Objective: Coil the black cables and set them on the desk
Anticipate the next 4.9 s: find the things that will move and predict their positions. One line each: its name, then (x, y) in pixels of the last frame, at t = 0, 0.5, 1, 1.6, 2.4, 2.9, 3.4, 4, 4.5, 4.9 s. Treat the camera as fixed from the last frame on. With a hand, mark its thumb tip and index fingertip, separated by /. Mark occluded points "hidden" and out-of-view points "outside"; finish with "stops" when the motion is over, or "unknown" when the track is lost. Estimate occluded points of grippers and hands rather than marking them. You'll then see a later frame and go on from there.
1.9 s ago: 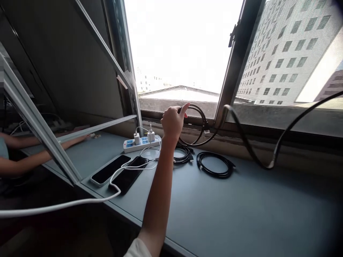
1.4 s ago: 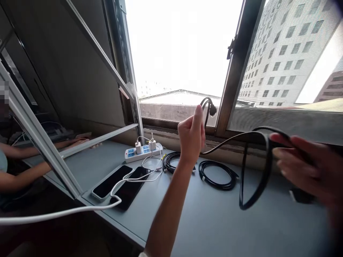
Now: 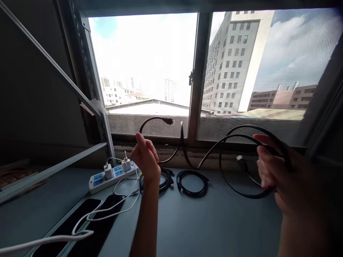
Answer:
black HDMI cable: (214, 151) (222, 150) (211, 145) (188, 152) (196, 158) (204, 164) (203, 163) (216, 180) (211, 156) (218, 152)
left hand: (141, 134)/(154, 151) (179, 138)/(181, 157) (168, 132)/(171, 143) (152, 129)/(155, 144) (184, 138)/(193, 153) (198, 142)/(208, 155) unknown
right hand: (258, 148)/(253, 136) (244, 146)/(244, 133) (242, 143)/(247, 157) (215, 144)/(203, 146) (198, 169)/(192, 149) (198, 172)/(192, 161) (211, 149)/(202, 154) (213, 161)/(207, 157) (218, 151)/(215, 147) (229, 144)/(241, 167)

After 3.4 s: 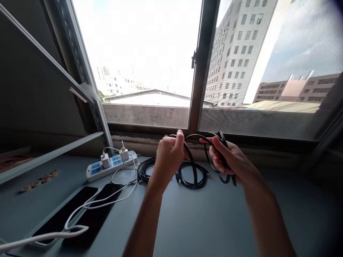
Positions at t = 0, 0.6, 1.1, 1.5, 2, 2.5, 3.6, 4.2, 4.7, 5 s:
black HDMI cable: (203, 156) (215, 174) (209, 148) (218, 142) (206, 152) (208, 147) (199, 151) (203, 157) (201, 161) (195, 171)
right hand: (212, 140)/(201, 145) (213, 154)/(208, 149) (220, 142)/(217, 138) (234, 135)/(247, 161) (218, 141)/(221, 154) (219, 147)/(221, 147) (214, 153)/(220, 124) (211, 150)/(214, 129) (209, 157)/(204, 145) (203, 166)/(201, 158)

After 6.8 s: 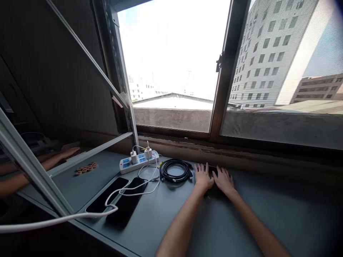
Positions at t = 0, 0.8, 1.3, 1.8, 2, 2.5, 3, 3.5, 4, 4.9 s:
black HDMI cable: (175, 171) (175, 171) (175, 168) (177, 160) (194, 144) (219, 147) (250, 162) (241, 147) (237, 154) (237, 154)
left hand: (213, 174)/(206, 163) (203, 157)/(201, 158) (189, 166)/(186, 170) (190, 148)/(190, 153) (196, 137)/(199, 142) (230, 136)/(233, 142) (280, 162)/(270, 182) (219, 131)/(227, 133) (218, 125)/(228, 145) (211, 125)/(210, 136)
right hand: (214, 171)/(217, 166) (216, 173)/(216, 166) (215, 173)/(216, 166) (215, 174)/(215, 166) (214, 174)/(214, 166) (233, 142)/(225, 140) unknown

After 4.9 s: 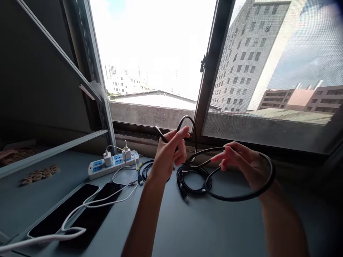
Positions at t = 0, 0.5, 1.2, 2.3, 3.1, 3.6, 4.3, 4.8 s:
black HDMI cable: (214, 163) (198, 156) (201, 150) (188, 163) (193, 150) (202, 144) (197, 163) (201, 159)
left hand: (190, 127)/(189, 139) (142, 119)/(140, 137) (147, 121)/(151, 133) (114, 134)/(139, 188) (148, 118)/(157, 158) (122, 124)/(140, 161) (196, 137)/(202, 177) (202, 147)/(201, 173)
right hand: (222, 151)/(221, 155) (271, 146)/(275, 164) (274, 138)/(274, 133) (203, 148)/(200, 136) (217, 138)/(207, 138) (238, 141)/(234, 134) (192, 187)/(192, 151) (202, 167)/(204, 146)

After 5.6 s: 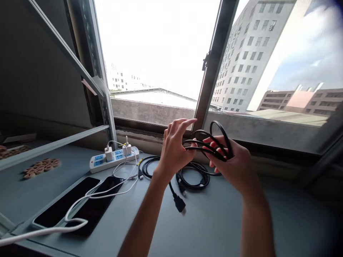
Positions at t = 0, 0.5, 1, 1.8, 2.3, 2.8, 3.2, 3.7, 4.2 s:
black HDMI cable: (205, 151) (200, 158) (223, 171) (241, 189) (243, 197) (222, 176) (220, 162) (206, 145) (201, 136)
left hand: (192, 142)/(198, 122) (200, 144)/(202, 136) (213, 148)/(197, 163) (116, 199)/(87, 189) (93, 179)/(97, 180) (183, 229)/(198, 195) (213, 148)/(219, 118) (194, 128)/(187, 148) (178, 126)/(170, 142)
right hand: (205, 153)/(206, 143) (202, 159)/(209, 169) (217, 167)/(222, 171) (242, 174)/(241, 164) (243, 181)/(244, 170) (225, 159)/(225, 151) (220, 151)/(224, 146) (219, 136)/(219, 136) (202, 145)/(200, 139)

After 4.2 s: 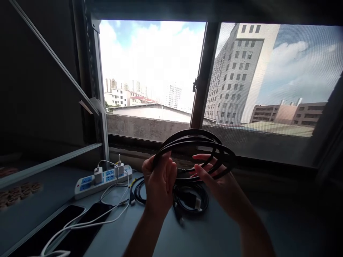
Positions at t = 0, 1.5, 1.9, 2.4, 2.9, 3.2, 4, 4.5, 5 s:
black HDMI cable: (194, 157) (191, 150) (192, 159) (187, 164) (184, 168) (182, 169) (181, 167) (187, 174) (191, 187)
left hand: (169, 149)/(162, 165) (174, 147)/(173, 164) (179, 152)/(174, 157) (174, 153)/(168, 165) (163, 153)/(156, 166) (161, 153)/(155, 163) (165, 149)/(162, 164) (178, 158)/(161, 171) (180, 150)/(160, 177)
right hand: (195, 167)/(194, 159) (208, 157)/(208, 150) (209, 158)/(210, 151) (202, 160)/(205, 154) (192, 171)/(199, 177) (189, 175)/(194, 175) (190, 167)/(194, 171) (198, 166)/(200, 166) (199, 170)/(202, 181)

